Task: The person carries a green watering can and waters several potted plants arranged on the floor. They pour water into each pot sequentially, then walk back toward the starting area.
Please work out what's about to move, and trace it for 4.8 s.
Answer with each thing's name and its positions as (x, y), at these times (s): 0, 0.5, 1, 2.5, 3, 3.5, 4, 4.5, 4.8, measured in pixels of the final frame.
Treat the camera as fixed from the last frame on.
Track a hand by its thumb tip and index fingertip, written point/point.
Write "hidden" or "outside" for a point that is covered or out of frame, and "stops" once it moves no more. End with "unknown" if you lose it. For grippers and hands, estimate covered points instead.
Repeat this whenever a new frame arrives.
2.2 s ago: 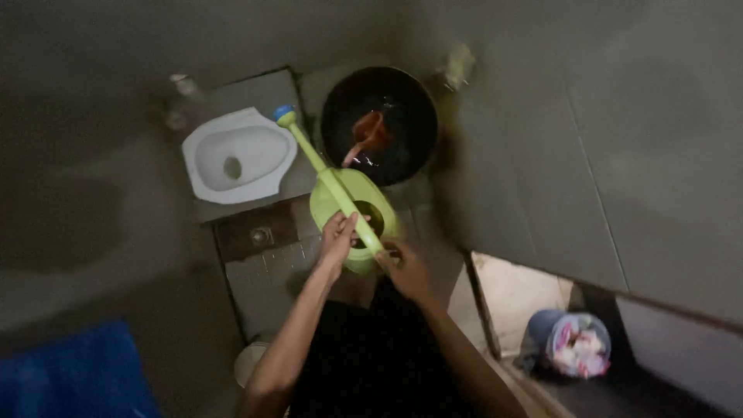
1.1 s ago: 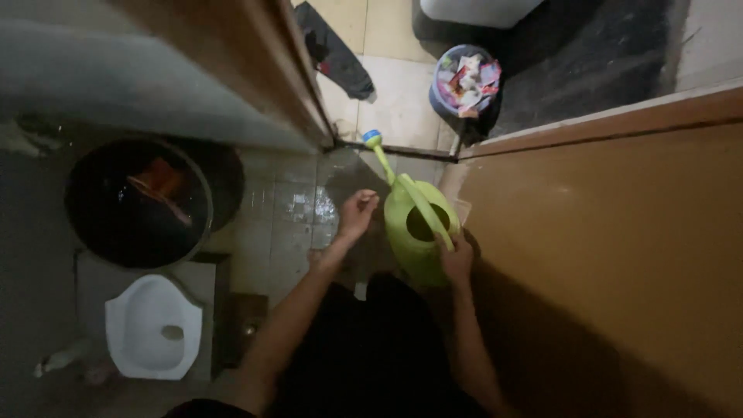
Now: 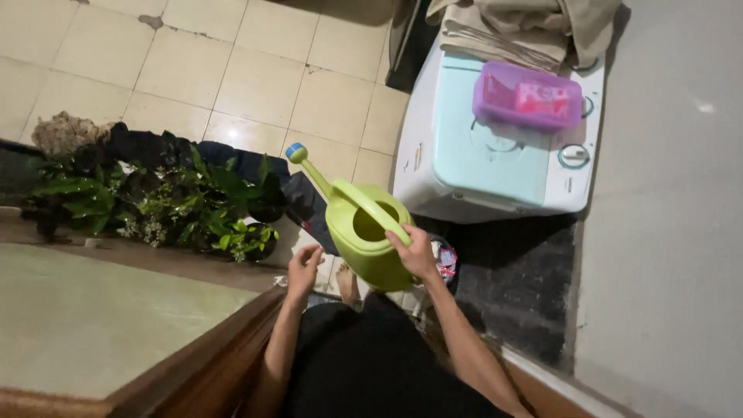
green watering can: (369, 229) (341, 149) (278, 138) (193, 128) (200, 123) (212, 103) (214, 94) (222, 93) (225, 91)
left hand: (322, 249)/(319, 244) (286, 226)/(283, 225) (260, 230)/(256, 232) (244, 221)/(245, 229) (241, 223)/(242, 230) (232, 216)/(233, 222) (229, 211)/(231, 218) stops
right hand: (381, 231)/(390, 238) (355, 149)/(366, 154) (282, 124)/(294, 125) (183, 124)/(194, 110) (192, 108)/(201, 97) (204, 85)/(212, 75) (208, 81)/(216, 72) (217, 77)/(223, 67) (219, 72)/(225, 66)

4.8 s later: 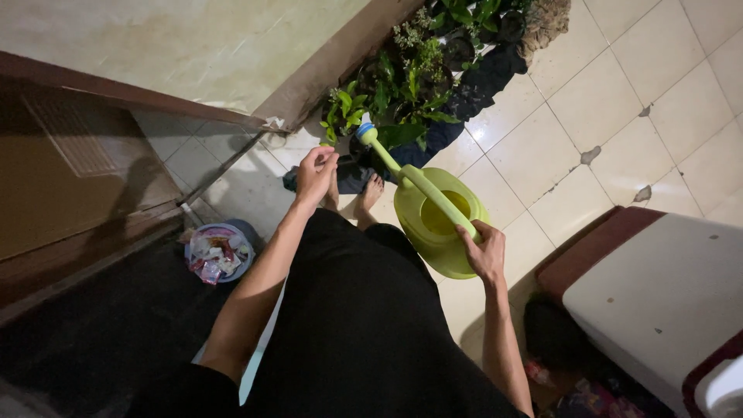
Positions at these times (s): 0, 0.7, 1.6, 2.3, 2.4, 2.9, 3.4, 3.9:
green watering can: (441, 219) (441, 218) (421, 184) (415, 164) (414, 163) (421, 159) stops
left hand: (336, 154)/(333, 148) (334, 160)/(330, 153) (316, 169)/(312, 163) (307, 150)/(303, 145) (308, 149)/(304, 143) (322, 145)/(317, 139) stops
right hand: (458, 228)/(462, 236) (462, 228)/(466, 237) (445, 190)/(451, 202) (435, 163)/(444, 174) (436, 161)/(445, 171) (444, 157)/(451, 167) (445, 158)/(452, 167) (447, 163)/(454, 172)

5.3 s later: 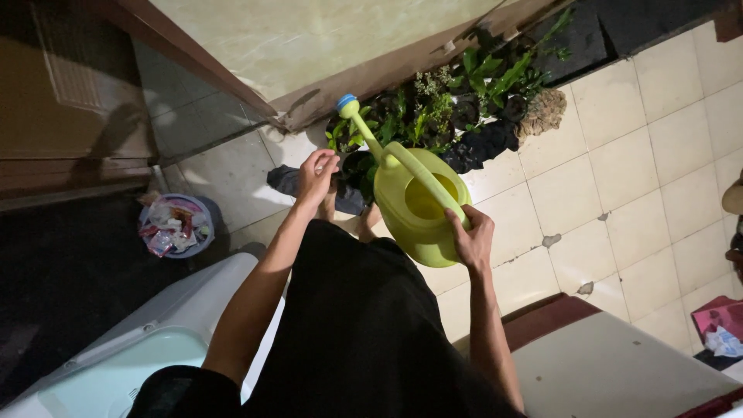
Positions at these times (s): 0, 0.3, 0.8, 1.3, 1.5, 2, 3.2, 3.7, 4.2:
green watering can: (421, 202) (423, 204) (424, 206) (425, 209) (427, 212) (436, 224) (435, 250) (423, 262) (426, 266)
left hand: (338, 156)/(333, 150) (340, 158)/(335, 152) (339, 160)/(334, 154) (339, 159)/(335, 152) (341, 160)/(336, 154) (347, 165)/(342, 159) (336, 185)/(332, 177) (329, 190)/(326, 182) (338, 187)/(335, 180)
right hand: (446, 211)/(449, 221) (443, 211)/(447, 220) (445, 211)/(450, 219) (444, 217)/(450, 226) (449, 221)/(454, 231) (462, 237)/(466, 248) (461, 267)/(464, 277) (446, 278)/(449, 288) (449, 282)/(452, 292)

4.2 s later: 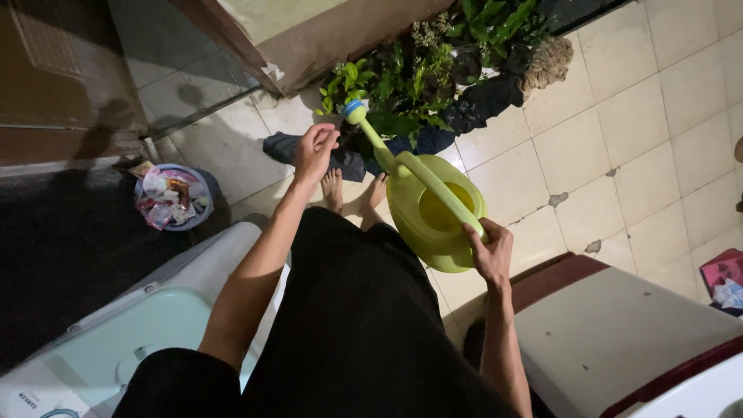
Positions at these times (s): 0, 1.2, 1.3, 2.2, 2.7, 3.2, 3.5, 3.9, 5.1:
green watering can: (437, 210) (446, 217) (447, 217) (448, 209) (450, 210) (459, 209) (469, 203) (476, 190) (484, 190)
left hand: (339, 133)/(335, 127) (350, 136)/(346, 129) (351, 136)/(345, 129) (354, 141)/(350, 129) (353, 140)/(348, 130) (367, 138)/(363, 129) (384, 135)/(380, 125) (406, 126)/(403, 115) (411, 123)/(407, 114)
right hand: (461, 224)/(465, 236) (471, 235)/(473, 246) (471, 234)/(475, 245) (471, 221)/(476, 231) (472, 221)/(477, 231) (486, 221)/(487, 232) (497, 215)/(495, 225) (507, 200)/(501, 213) (521, 197)/(512, 210)

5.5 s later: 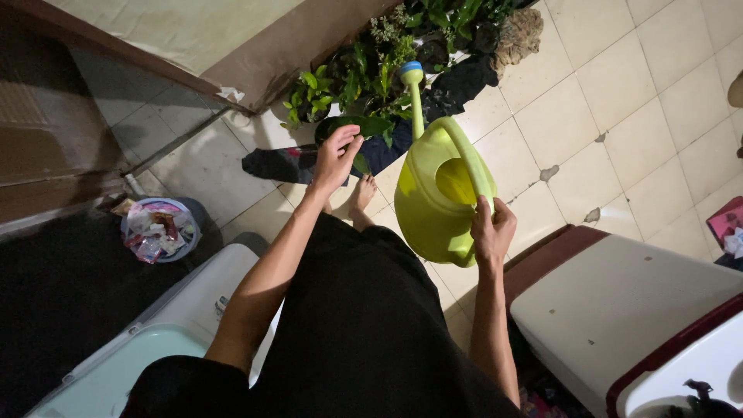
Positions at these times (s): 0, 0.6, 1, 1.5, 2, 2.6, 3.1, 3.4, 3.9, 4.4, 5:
green watering can: (445, 193) (444, 194) (445, 192) (443, 189) (441, 195) (452, 204) (458, 195) (452, 194) (446, 202) (450, 213) (461, 210)
left hand: (362, 136)/(359, 126) (364, 138)/(361, 128) (365, 138)/(362, 128) (363, 138)/(360, 128) (365, 138)/(361, 128) (374, 137)/(370, 127) (372, 135)/(368, 125) (371, 136)/(367, 124) (371, 135)/(368, 125) (378, 135)/(375, 125) (381, 133)/(378, 122)
right hand: (481, 196)/(475, 210) (480, 199)/(474, 214) (483, 198)/(476, 212) (481, 194)/(474, 208) (476, 200)/(471, 214) (491, 211)/(484, 225) (497, 202)/(490, 217) (491, 199)/(486, 214) (481, 209)/(477, 224) (485, 223)/(481, 237) (498, 219)/(491, 233)

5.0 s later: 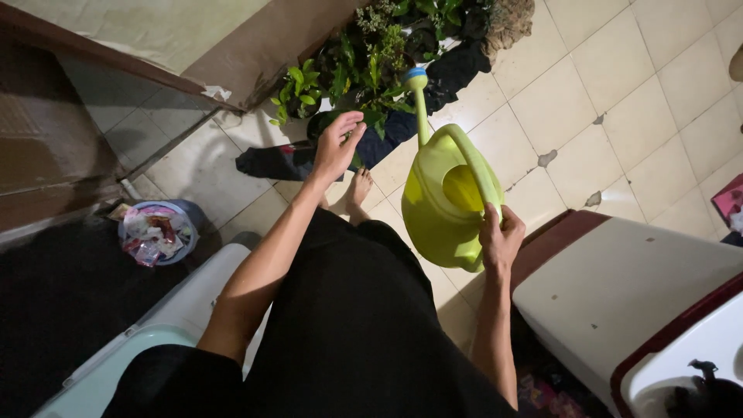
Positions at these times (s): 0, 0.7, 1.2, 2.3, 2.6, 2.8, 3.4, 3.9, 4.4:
green watering can: (452, 199) (453, 179) (453, 176) (464, 184) (462, 170) (457, 159) (424, 131) (404, 120) (400, 117)
left hand: (365, 123)/(362, 113) (358, 119)/(356, 109) (359, 119)/(356, 109) (371, 118)/(366, 108) (361, 120)/(356, 109) (348, 120)/(342, 110) (307, 96)/(305, 87) (286, 84)/(286, 75) (288, 83)/(285, 74)
right hand: (489, 205)/(483, 220) (492, 183)/(487, 200) (494, 180)/(488, 196) (497, 187)/(495, 202) (494, 170)/(492, 185) (489, 158)/(488, 173) (462, 129)/(460, 147) (441, 113)/(443, 132) (436, 107)/(436, 124)

